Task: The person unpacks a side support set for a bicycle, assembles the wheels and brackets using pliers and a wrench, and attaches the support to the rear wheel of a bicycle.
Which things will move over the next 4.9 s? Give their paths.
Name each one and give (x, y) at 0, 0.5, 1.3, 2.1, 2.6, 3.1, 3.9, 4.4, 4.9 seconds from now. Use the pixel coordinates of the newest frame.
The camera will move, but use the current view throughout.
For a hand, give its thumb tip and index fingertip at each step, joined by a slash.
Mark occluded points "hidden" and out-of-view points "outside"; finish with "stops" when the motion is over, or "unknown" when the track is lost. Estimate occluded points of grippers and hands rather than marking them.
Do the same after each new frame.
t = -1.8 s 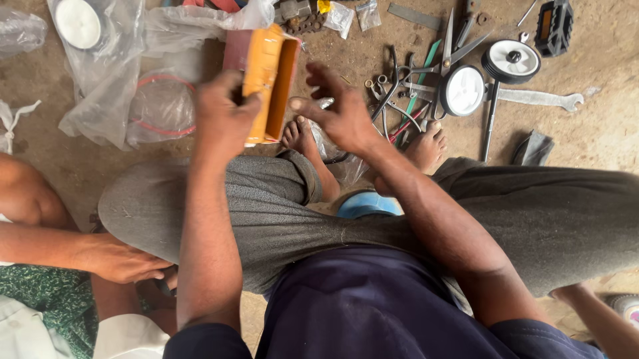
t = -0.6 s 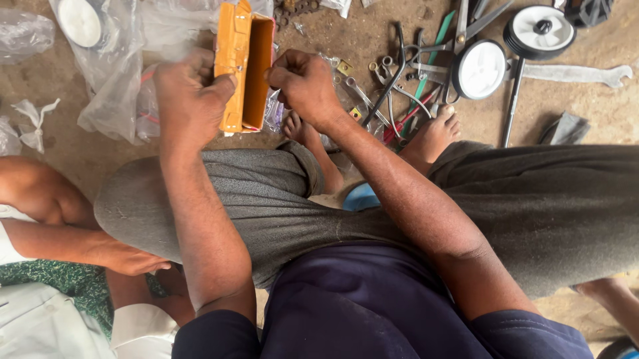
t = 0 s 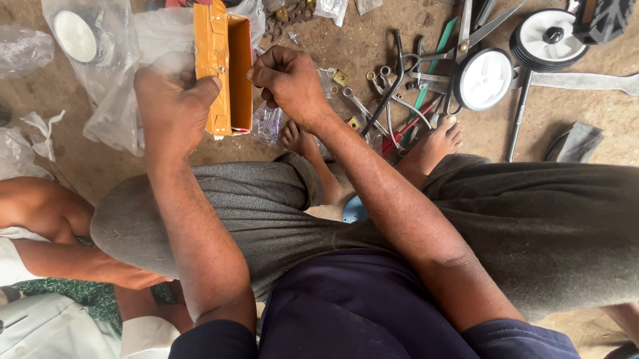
pink side support box: (224, 68) (209, 66) (337, 64) (342, 49) hidden hidden (251, 26) (267, 32) (302, 52)
left hand: (215, 78)/(215, 63) (207, 81)/(206, 66) (182, 9)/(187, 2) (337, 49)/(332, 30) unknown
right hand: (252, 70)/(257, 75) (241, 82)/(246, 78) (476, 60)/(467, 49) (522, 30)/(514, 40) unknown

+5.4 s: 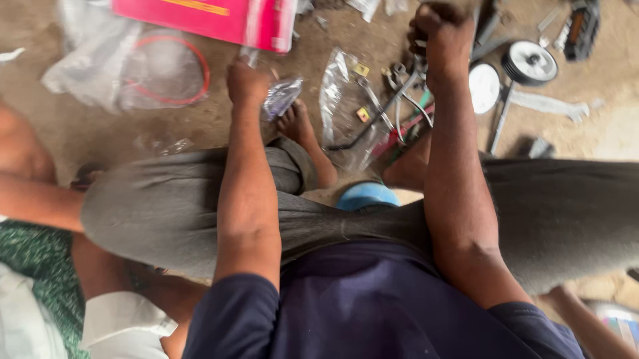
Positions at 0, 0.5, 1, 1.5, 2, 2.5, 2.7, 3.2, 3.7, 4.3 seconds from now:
bent black metal support rod: (376, 116) (390, 114) (426, 75) (484, 30) (462, 20) (442, 36) (440, 39) (419, 56) (436, 115) (382, 105)
white training wheel with black tire: (482, 89) (482, 89) (482, 89) (482, 89) (514, 77) (535, 63) (505, 75) (409, 92) (484, 46) (504, 25)
small plastic bag with purple print: (282, 97) (255, 2) outside stops
left hand: (260, 75)/(249, 68) (254, 17)/outside (417, 58)/(408, 24) (478, 57)/(450, 57) (446, 47)/(425, 58) (432, 31)/(418, 50) (434, 30)/(410, 54) outside/(395, 30) (435, 170)/(435, 159) (404, 17)/(410, 32)
right hand: (424, 14)/(420, 13) (402, 97)/(423, 104) (455, 47)/(452, 48) (528, 47)/(537, 44) (552, 72)/(545, 72) (571, 61)/(577, 56) (528, 79)/(530, 64) (449, 59)/(418, 66) (541, 49)/(504, 29) (568, 9)/outside

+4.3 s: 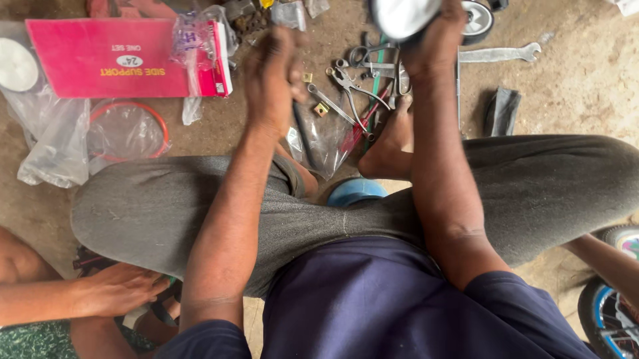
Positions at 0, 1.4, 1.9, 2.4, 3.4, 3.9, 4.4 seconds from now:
bent black metal support rod: (300, 125) (276, 29) (281, 28) (271, 30) (319, 9) outside (308, 2)
white training wheel with black tire: (404, 12) (425, 57) stops
clear plastic bag: (321, 135) (334, 138) (408, 95) (485, 50) stops
left hand: (288, 43)/(305, 52) (288, 29)/(287, 45) (286, 41)/(291, 43) (286, 28)/(290, 30) (315, 19)/(317, 10) (312, 13)/outside (313, 12)/(309, 1)
right hand: outside (333, 123)/(321, 113) unknown

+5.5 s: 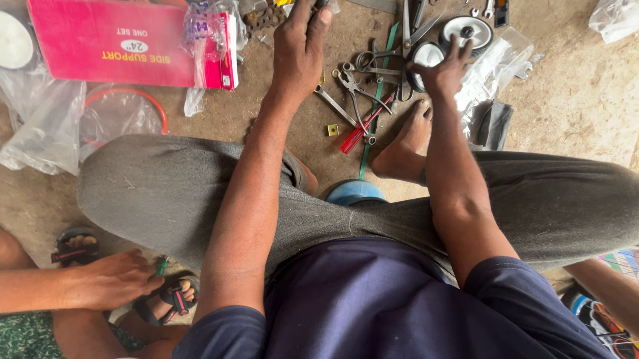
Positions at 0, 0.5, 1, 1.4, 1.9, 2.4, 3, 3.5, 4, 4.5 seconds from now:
bent black metal support rod: (319, 6) (325, 1) (337, 13) (332, 14) (355, 23) (320, 52) (285, 81) (301, 45) (320, 73) (268, 87)
white training wheel with black tire: (426, 64) (441, 54) (341, 6) outside (372, 13) (317, 17) (282, 16) (173, 11) (162, 26) (282, 29)
left hand: (327, 16)/outside (321, 17)/(327, 1) (332, 29)/(335, 28) (324, 31)/(327, 41) (345, 34)/(350, 37) (279, 29)/(293, 4) (265, 12)/outside (106, 12)/outside (95, 28)/outside (261, 28)/(274, 6)
right hand: (411, 69)/(457, 36) (434, 44)/(439, 35) (384, 2)/outside outside outside (337, 11)/outside (342, 30)/(343, 28) (343, 76)/(344, 67) (350, 75)/(349, 71) (353, 72)/(352, 66)

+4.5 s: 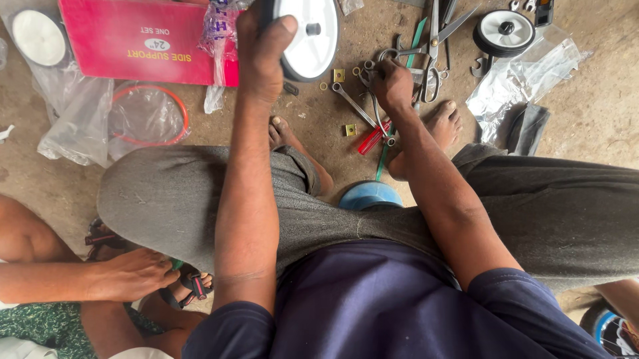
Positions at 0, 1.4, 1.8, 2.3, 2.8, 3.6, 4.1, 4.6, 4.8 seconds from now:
bent black metal support rod: (290, 89) (294, 94) (289, 101) (287, 104) (290, 103) (286, 92) (284, 91) (293, 95) (300, 104)
white training wheel with black tire: (306, 32) (319, 32) (316, 37) (314, 38) (320, 40) (285, 29) (281, 35) (302, 45) (313, 54)
metal pliers: (373, 90) (373, 90) (373, 90) (373, 90) (373, 90) (373, 90) (392, 85) (400, 79) (461, 57)
small metal axle nut: hidden hidden hidden hidden hidden (297, 28) (290, 34) (311, 46) (320, 57)
left hand: (285, 31)/(299, 8) outside/(316, 27) outside/(315, 36) outside/(314, 36) (319, 3)/(325, 28) (279, 27)/(274, 3) (277, 36)/(270, 2) (297, 51)/(297, 17) (309, 58)/(307, 27)
right hand: (375, 73)/(374, 67) (370, 17)/(366, 3) (319, 31)/(324, 26) (320, 39)/(322, 35) (330, 35)/(330, 30) (325, 30)/(324, 4) (385, 94)/(401, 85) (385, 86)/(387, 91) (435, 40)/(438, 52)

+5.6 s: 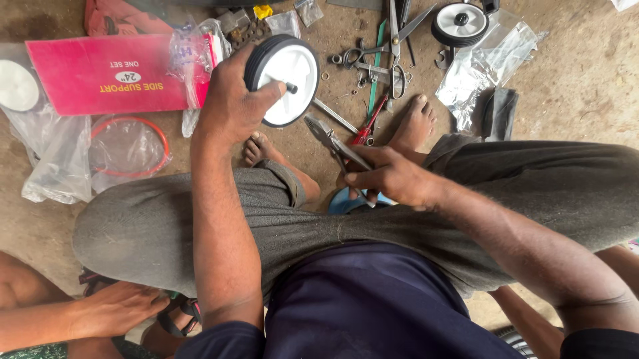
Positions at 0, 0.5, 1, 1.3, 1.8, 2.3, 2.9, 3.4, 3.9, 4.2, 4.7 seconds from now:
white training wheel with black tire: (284, 82) (282, 84) (275, 87) (277, 89) (284, 91) (284, 87) (346, 86) (276, 74) (237, 87) (244, 92) (250, 94)
metal pliers: (335, 146) (332, 129) (333, 122) (330, 123) (332, 122) (331, 122) (340, 50) (338, 114) (298, 115) (297, 111) (303, 102)
small metal axle nut: (291, 88) (288, 91) (281, 94) (282, 97) (290, 100) (290, 95) (286, 87) (283, 80) (245, 91) (252, 98) (260, 98)
left hand: (279, 83)/(276, 50) (278, 90)/(274, 58) (275, 94)/(270, 61) (277, 95)/(268, 65) (284, 96)/(277, 68) (284, 94)/(278, 69) (339, 88)/(329, 57) (274, 77)/(270, 42) (231, 93)/(225, 71) (239, 97)/(232, 75) (247, 99)/(241, 79)
right hand: (348, 175)/(342, 174) (346, 157)/(337, 164) (338, 153)/(330, 159) (334, 152)/(325, 160) (341, 150)/(332, 158) (343, 152)/(327, 151) (388, 68)/(373, 33) (350, 149)/(350, 142) (309, 146)/(309, 116) (310, 143)/(309, 108) (342, 130)/(321, 90)

